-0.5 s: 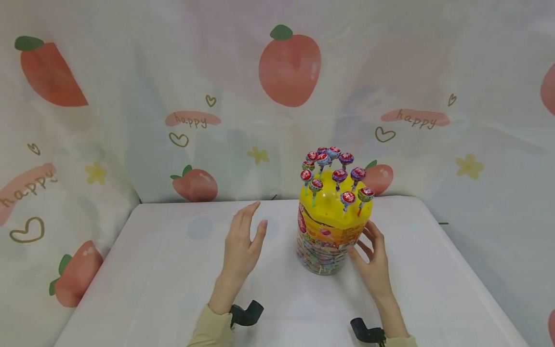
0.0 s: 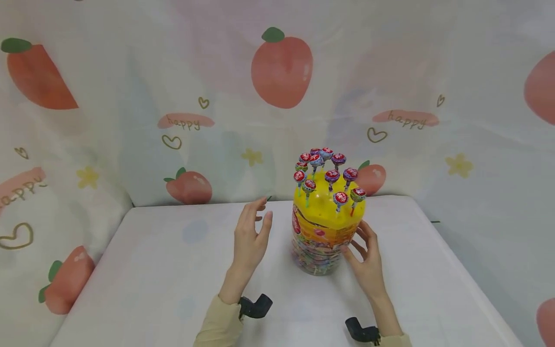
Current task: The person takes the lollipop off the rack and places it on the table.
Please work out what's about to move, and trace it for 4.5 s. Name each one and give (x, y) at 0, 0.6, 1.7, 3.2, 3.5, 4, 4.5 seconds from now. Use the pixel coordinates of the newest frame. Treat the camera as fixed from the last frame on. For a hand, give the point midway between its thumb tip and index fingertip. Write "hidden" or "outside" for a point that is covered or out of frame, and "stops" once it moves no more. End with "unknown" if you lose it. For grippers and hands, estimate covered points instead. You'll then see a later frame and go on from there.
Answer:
blue-wrapped lollipop: (299, 177) (299, 177) (299, 177) (299, 177) (297, 171) (291, 174) (279, 189)
left hand: (279, 206) (295, 191) (308, 185) (307, 185) (307, 180) (300, 183) (288, 197)

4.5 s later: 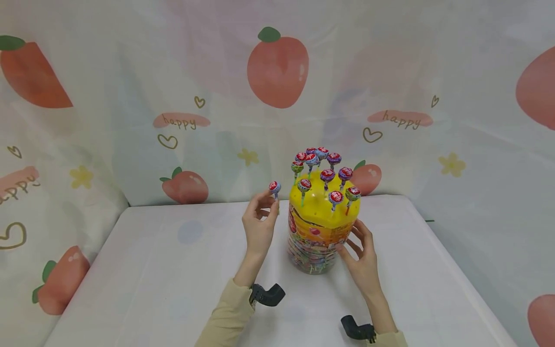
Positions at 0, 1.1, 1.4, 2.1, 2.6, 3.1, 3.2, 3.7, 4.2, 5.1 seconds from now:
blue-wrapped lollipop: (275, 188) (264, 218) (264, 221) (264, 227) (265, 232) stops
left hand: (284, 196) (275, 225) (275, 229) (274, 235) (274, 237) (273, 238) (273, 239) (270, 236) (270, 228) (287, 212)

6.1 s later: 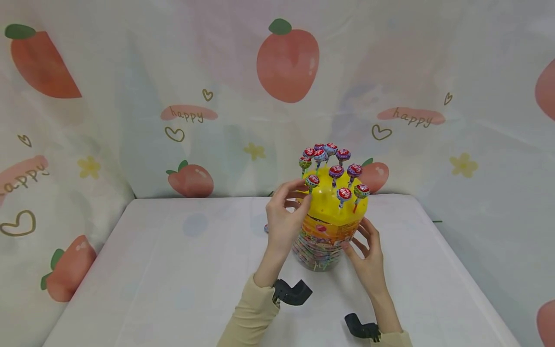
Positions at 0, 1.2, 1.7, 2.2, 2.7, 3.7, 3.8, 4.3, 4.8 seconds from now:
green-wrapped lollipop: (312, 181) (312, 182) (311, 173) (301, 183) (287, 196) (271, 214) (268, 216) (262, 221) (259, 226)
left hand: (318, 188) (319, 187) (318, 180) (308, 191) (294, 204) (280, 220) (278, 222) (272, 226) (268, 231)

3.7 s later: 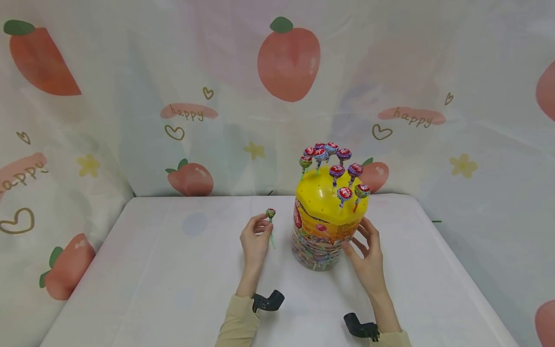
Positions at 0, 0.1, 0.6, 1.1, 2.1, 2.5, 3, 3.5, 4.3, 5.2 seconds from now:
green-wrapped lollipop: (271, 213) (268, 215) (261, 221) (258, 225) stops
left hand: (280, 220) (278, 222) (272, 225) (267, 230) (267, 232) (268, 230) (274, 219) (286, 213) (327, 205) (353, 197)

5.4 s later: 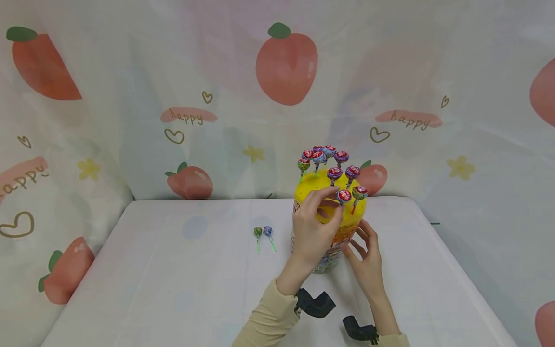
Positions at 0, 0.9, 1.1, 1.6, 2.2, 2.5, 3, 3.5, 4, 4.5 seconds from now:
blue and pink lollipop: (343, 197) (342, 188) (339, 190) (316, 200) (292, 208) (279, 212) (260, 215) (250, 222) (247, 227) (248, 230)
left hand: (351, 198) (348, 192) (345, 193) (324, 202) (299, 211) (288, 213) (269, 216) (259, 223) (256, 229) (255, 230)

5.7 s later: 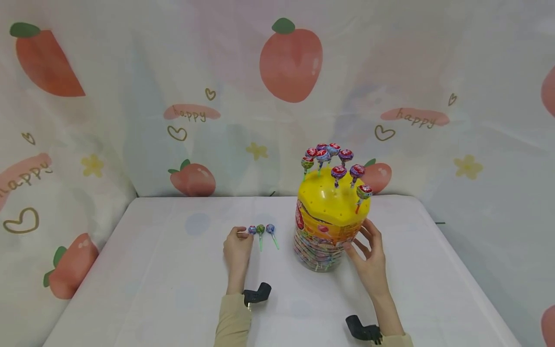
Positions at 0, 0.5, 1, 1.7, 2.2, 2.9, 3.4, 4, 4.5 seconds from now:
purple-wrapped lollipop: (338, 173) (338, 173) (338, 173) (338, 173) (338, 173) (339, 173) (340, 171) (339, 168) (327, 181)
left hand: (259, 231) (261, 223) (273, 213) (306, 198) (324, 183) (346, 179) (347, 177) (346, 175) (334, 187)

